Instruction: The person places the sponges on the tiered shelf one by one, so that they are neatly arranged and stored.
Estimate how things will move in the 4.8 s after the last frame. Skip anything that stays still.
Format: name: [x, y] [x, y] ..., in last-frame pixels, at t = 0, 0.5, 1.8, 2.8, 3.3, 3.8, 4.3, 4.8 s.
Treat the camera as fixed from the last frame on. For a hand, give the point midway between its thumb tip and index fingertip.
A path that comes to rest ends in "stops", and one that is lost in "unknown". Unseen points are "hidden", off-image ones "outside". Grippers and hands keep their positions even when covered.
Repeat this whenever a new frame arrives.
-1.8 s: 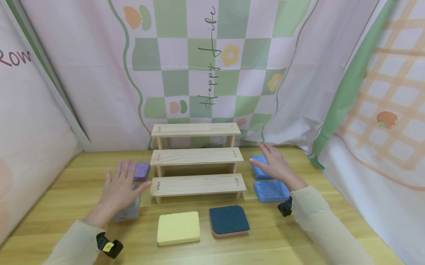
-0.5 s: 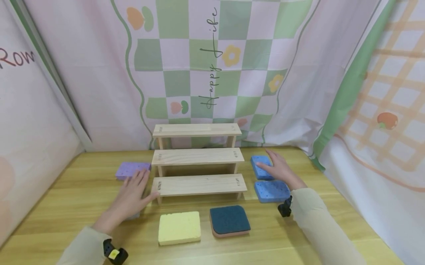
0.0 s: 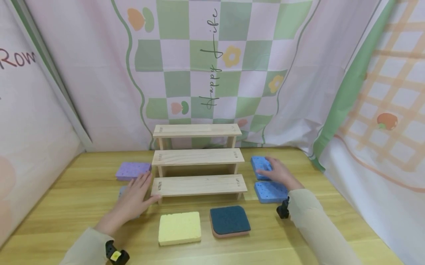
blue sponge: [264, 167] [263, 166] [261, 167] [262, 150] [263, 139] [256, 129] [242, 126] [227, 125]
right hand: [270, 163] [268, 170] [270, 171] [274, 155] [276, 144] [268, 133] [255, 131] [241, 130]

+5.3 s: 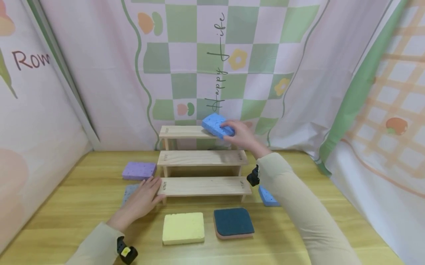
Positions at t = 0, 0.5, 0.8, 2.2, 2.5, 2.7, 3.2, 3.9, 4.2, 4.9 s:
blue sponge: [218, 126] [206, 128] [199, 129] [187, 131] stops
right hand: [231, 132] [220, 133] [213, 135] [203, 134] [204, 131] [204, 130] [202, 130] [204, 129] [210, 130] [228, 142]

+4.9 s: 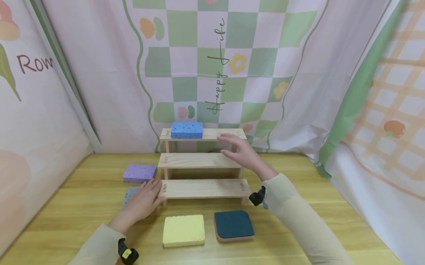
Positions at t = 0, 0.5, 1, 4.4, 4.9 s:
blue sponge: [266, 202] [266, 202] [266, 202] [278, 194] [278, 181]
right hand: [228, 144] [238, 149] [252, 157] [287, 194] [287, 182]

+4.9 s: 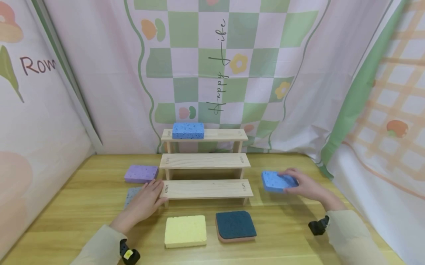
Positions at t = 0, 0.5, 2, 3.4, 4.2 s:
blue sponge: [280, 181] [275, 168] [243, 133] [224, 131] [223, 131]
right hand: [289, 182] [285, 169] [254, 134] [234, 131] [234, 131]

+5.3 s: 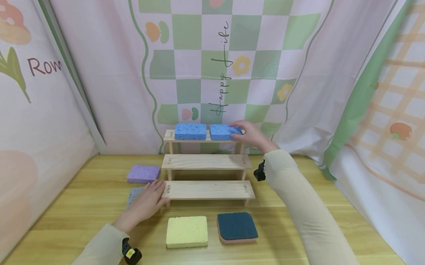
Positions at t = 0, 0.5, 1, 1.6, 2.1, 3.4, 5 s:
right hand: [239, 131] [244, 133] [249, 145] [249, 159] [245, 175] [243, 219] [246, 228]

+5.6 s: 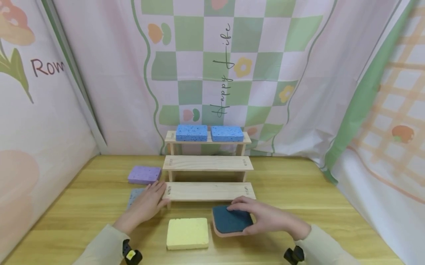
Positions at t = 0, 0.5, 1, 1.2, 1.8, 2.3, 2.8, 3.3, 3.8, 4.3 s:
dark teal and pink scouring sponge: [233, 220] [227, 216] [221, 205] [215, 203] [202, 184] [197, 172] [196, 165] [194, 161] [194, 159] [193, 158]
right hand: [243, 221] [238, 215] [232, 206] [226, 203] [213, 186] [207, 173] [206, 166] [204, 162] stops

